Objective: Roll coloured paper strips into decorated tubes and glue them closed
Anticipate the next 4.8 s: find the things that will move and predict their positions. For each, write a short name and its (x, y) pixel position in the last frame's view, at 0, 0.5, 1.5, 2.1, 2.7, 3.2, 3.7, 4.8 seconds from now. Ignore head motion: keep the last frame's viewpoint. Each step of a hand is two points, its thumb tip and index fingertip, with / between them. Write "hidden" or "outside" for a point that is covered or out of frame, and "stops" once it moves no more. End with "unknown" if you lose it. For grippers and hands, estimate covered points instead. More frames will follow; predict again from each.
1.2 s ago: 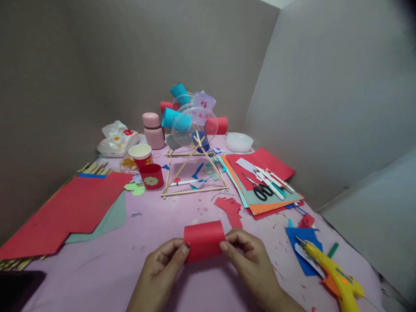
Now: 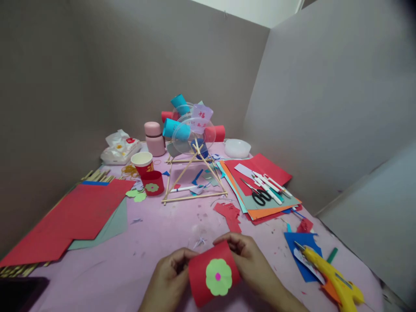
red paper tube with green flower: (213, 273) (195, 245) (213, 257) (200, 271) (214, 246) (203, 246) (203, 248) (198, 237)
left hand: (203, 262)/(206, 260) (197, 254)/(194, 250) unknown
right hand: (218, 251)/(214, 247) (228, 229)/(219, 229) (219, 251)/(215, 255) (209, 272)/(214, 273) (227, 235)/(221, 240) (216, 248)/(218, 262) (215, 252)/(214, 261) (210, 237)/(210, 245)

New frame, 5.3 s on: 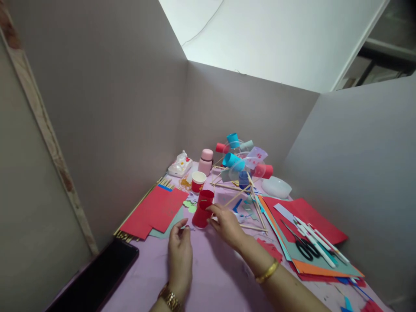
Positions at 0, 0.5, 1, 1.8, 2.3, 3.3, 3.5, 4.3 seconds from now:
red paper tube with green flower: (202, 213) (200, 214) (199, 211) (188, 209) (193, 207) (195, 209) (195, 208) (191, 209)
left hand: (188, 226)/(186, 220) (201, 217)/(198, 208) (193, 213)/(202, 214) (197, 205)/(195, 205) (197, 207)/(195, 204) (202, 209)/(202, 203) (201, 209)/(201, 203) (199, 204)/(197, 197)
right hand: (211, 219)/(204, 213) (226, 247)/(219, 244) (231, 249)/(224, 245) stops

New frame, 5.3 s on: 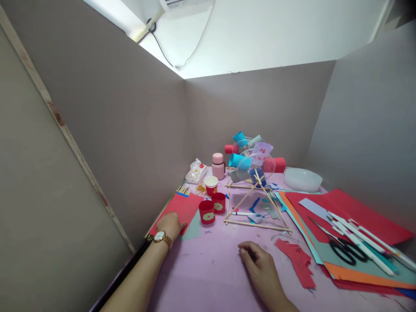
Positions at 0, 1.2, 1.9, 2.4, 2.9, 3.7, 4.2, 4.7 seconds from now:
red paper strip with gold characters: (188, 211) (188, 211) (188, 211) (192, 209) (191, 207) outside (320, 311) (282, 269)
left hand: (181, 221)/(178, 216) (185, 223)/(181, 217) (187, 212)/(184, 207) (190, 199)/(188, 195) (191, 194)/(188, 191) (240, 240)/(233, 242) outside (269, 280)/(273, 272)
right hand: (242, 249)/(237, 251) (243, 251)/(236, 250) (243, 251)/(236, 250) (241, 248)/(235, 249) (239, 247)/(234, 249) (264, 253)/(252, 235) (316, 288)/(305, 269) (289, 287)/(275, 290)

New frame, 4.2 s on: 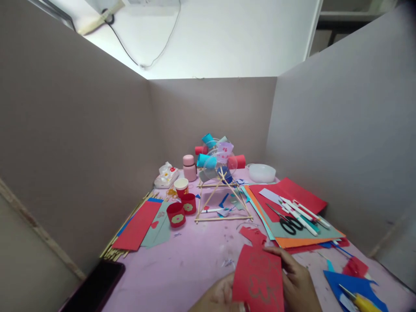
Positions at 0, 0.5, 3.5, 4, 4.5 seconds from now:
red paper strip with gold characters: (259, 279) (232, 264) (240, 256) (242, 264) (246, 264)
left hand: outside/(271, 297) (230, 269)/(234, 260) unknown
right hand: (268, 264)/(260, 250) (246, 270)/(237, 277) (253, 269)/(249, 269) unknown

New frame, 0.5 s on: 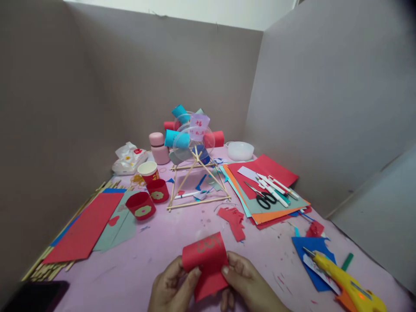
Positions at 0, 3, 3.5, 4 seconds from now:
red paper strip with gold characters: (206, 263) (215, 251) (217, 256) (222, 257)
right hand: (221, 266)/(213, 270) (229, 262)/(225, 261) unknown

